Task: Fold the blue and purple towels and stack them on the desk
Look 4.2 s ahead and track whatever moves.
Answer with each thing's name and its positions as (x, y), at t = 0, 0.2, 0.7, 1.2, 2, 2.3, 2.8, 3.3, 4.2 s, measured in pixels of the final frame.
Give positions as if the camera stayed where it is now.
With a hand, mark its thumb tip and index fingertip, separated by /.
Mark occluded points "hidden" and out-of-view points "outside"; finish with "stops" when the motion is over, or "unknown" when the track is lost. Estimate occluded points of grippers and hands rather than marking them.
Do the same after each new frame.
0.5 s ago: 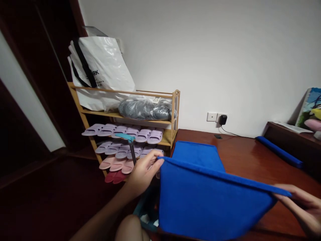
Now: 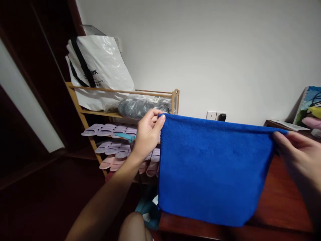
blue towel: (213, 169) (207, 172) (198, 176) (198, 171) (197, 173) (198, 173) (199, 167) (199, 161) (197, 143)
left hand: (167, 117)/(165, 118) (174, 119)/(173, 121) (179, 138)/(178, 137) (179, 141)/(178, 139) (194, 170)/(193, 158) (189, 185)/(191, 169) (189, 188)/(192, 171) (193, 179)/(194, 166) (191, 154)/(192, 146)

